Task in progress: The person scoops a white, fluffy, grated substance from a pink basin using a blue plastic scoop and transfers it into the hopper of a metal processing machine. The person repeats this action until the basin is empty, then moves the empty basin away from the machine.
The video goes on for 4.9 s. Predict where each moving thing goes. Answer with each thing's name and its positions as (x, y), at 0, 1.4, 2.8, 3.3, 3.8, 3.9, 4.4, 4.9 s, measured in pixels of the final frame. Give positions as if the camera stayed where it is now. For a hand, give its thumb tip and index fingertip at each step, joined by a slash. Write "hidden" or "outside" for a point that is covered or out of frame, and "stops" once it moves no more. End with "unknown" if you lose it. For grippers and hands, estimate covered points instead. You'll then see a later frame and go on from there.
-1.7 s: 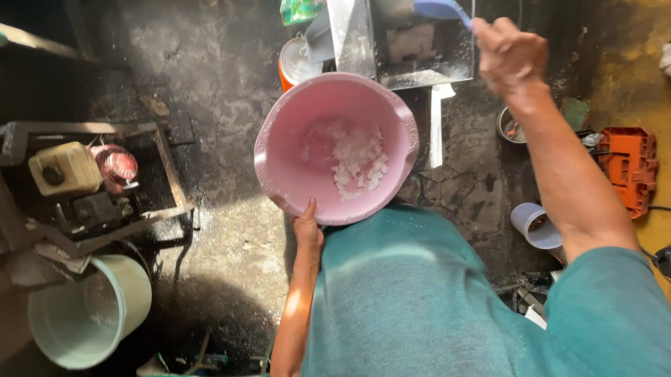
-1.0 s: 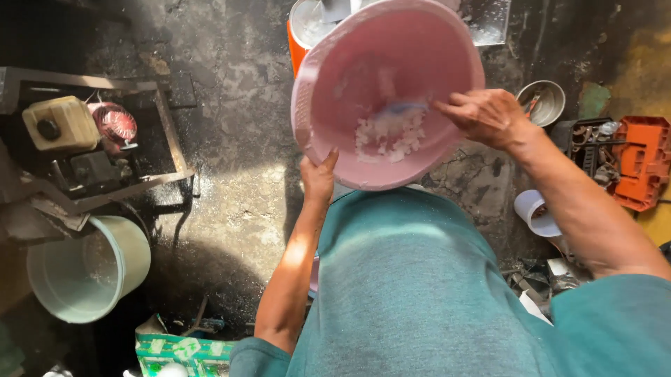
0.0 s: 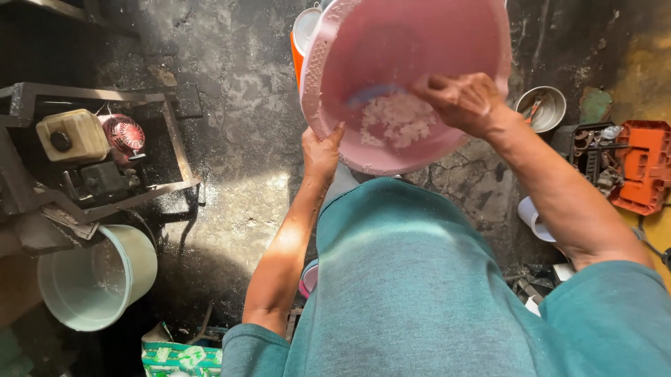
pink plastic basin: (404, 71) (372, 12) (404, 0) outside outside outside outside outside
blue plastic scoop: (383, 93) (433, 33) outside outside outside outside outside outside
left hand: (343, 123)/(341, 117) (331, 65)/(326, 67) outside/(339, 9) outside outside outside outside outside
right hand: (439, 87)/(408, 81) (467, 74)/(463, 55) outside (471, 12)/outside unknown

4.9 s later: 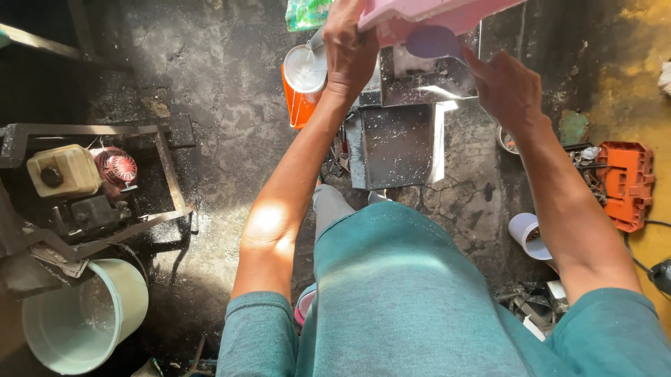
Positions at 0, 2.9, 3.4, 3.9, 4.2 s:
pink plastic basin: (430, 13) (172, 204) (179, 183) (203, 221) (195, 236)
blue plastic scoop: (438, 44) (401, 61) (372, 92) (364, 258) (372, 312)
left hand: (367, 8)/(375, 9) (171, 265)/(180, 271) (182, 220)/(179, 237) (196, 274)/(185, 267) (189, 272)/(183, 276)
right hand: (476, 62)/(462, 41) (438, 87)/(428, 102) (374, 148)/(372, 136) (361, 294)/(362, 283) (363, 331)/(363, 324)

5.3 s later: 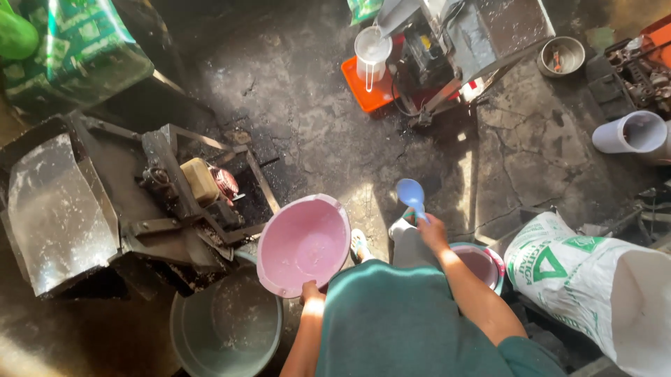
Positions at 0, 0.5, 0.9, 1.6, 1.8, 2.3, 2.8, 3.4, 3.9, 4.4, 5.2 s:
pink plastic basin: (303, 245) (292, 259) (299, 262) (300, 262) (300, 261) (301, 261) (301, 262) (304, 263) stops
blue plastic scoop: (413, 198) (413, 210) (428, 211) (437, 224) (437, 220) (433, 223) (432, 219) (439, 230) (434, 228) stops
left hand: (316, 283)/(306, 297) (309, 294)/(305, 310) (317, 298)/(317, 303) (315, 297)/(313, 301) (317, 298)/(314, 302) (318, 298)/(317, 298) (316, 296)/(308, 316) (320, 297)/(314, 306) (319, 296)/(312, 310) (318, 297)/(311, 313) (322, 295)/(315, 306)
right hand: (420, 220)/(417, 219) (426, 229)/(425, 224) (440, 230)/(439, 228) (445, 244)/(445, 240) (444, 243)/(445, 239) (441, 244)/(442, 240) (441, 241)/(440, 237) (446, 250)/(447, 246) stops

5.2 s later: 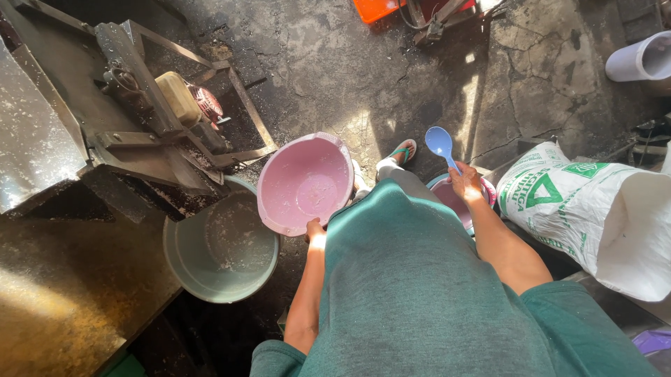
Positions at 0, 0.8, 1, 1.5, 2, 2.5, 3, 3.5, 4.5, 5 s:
pink plastic basin: (305, 183) (305, 182) (305, 180) (300, 162) (270, 113) (223, 18) outside outside outside outside
blue plastic scoop: (441, 146) (444, 142) (451, 134) (452, 142) (431, 106) outside outside outside outside outside
left hand: (322, 216)/(315, 227) (322, 214)/(312, 230) (320, 215)/(311, 232) (312, 197)/(307, 208) (294, 141)/(288, 150) (253, 47)/(259, 58) outside outside outside outside
right hand: (449, 168)/(449, 164) (451, 164)/(452, 161) (456, 158)/(456, 155) (459, 165)/(460, 162) (441, 123)/(442, 121) outside outside outside outside outside

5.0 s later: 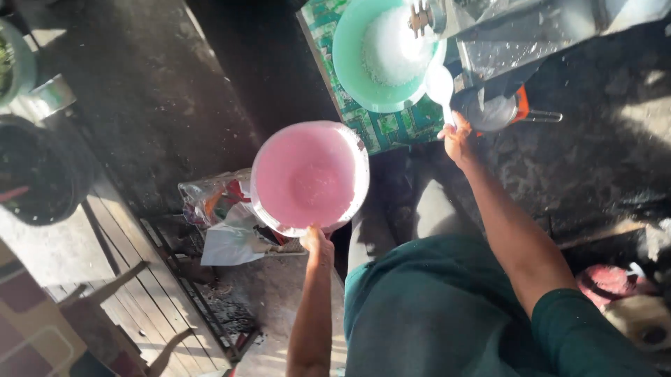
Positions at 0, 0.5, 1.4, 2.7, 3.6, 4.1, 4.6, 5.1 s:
pink plastic basin: (310, 178) (297, 105) (302, 95) (310, 190) (337, 298) (348, 312) (342, 308) (357, 314)
blue plastic scoop: (441, 91) (437, 51) (387, 36) (396, 178) (515, 291) (559, 265) (542, 290) (540, 287)
left hand: (320, 221)/(315, 228) (290, 155)/(288, 149) (303, 140)/(292, 134) (317, 228)/(307, 232) (364, 316)/(364, 322) (385, 325)/(370, 331) (361, 333)/(356, 326) (385, 333)/(365, 335)
right hand: (446, 119)/(446, 111) (438, 78)/(444, 63) (409, 56)/(401, 46) (410, 203)/(412, 192) (505, 305)/(511, 301) (546, 290)/(543, 293) (532, 309)/(533, 303) (533, 310)/(532, 302)

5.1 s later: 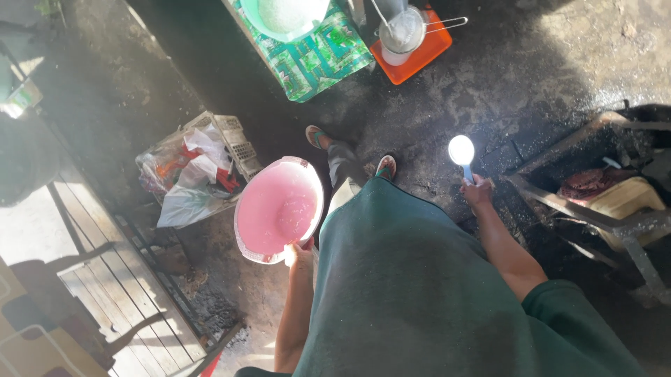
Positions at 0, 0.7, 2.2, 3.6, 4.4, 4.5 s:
pink plastic basin: (278, 209) (269, 231) (277, 224) (277, 228) stops
blue plastic scoop: (462, 155) (454, 150) (451, 160) (448, 163) stops
left hand: (313, 230)/(292, 233) (282, 252)/(290, 258) (318, 246)/(295, 248) (291, 255)/(294, 259) stops
right hand: (462, 180)/(464, 177) (456, 175)/(458, 172) (455, 184)/(457, 180) (453, 186)/(453, 189) (448, 186)/(451, 182) (449, 186)/(451, 182)

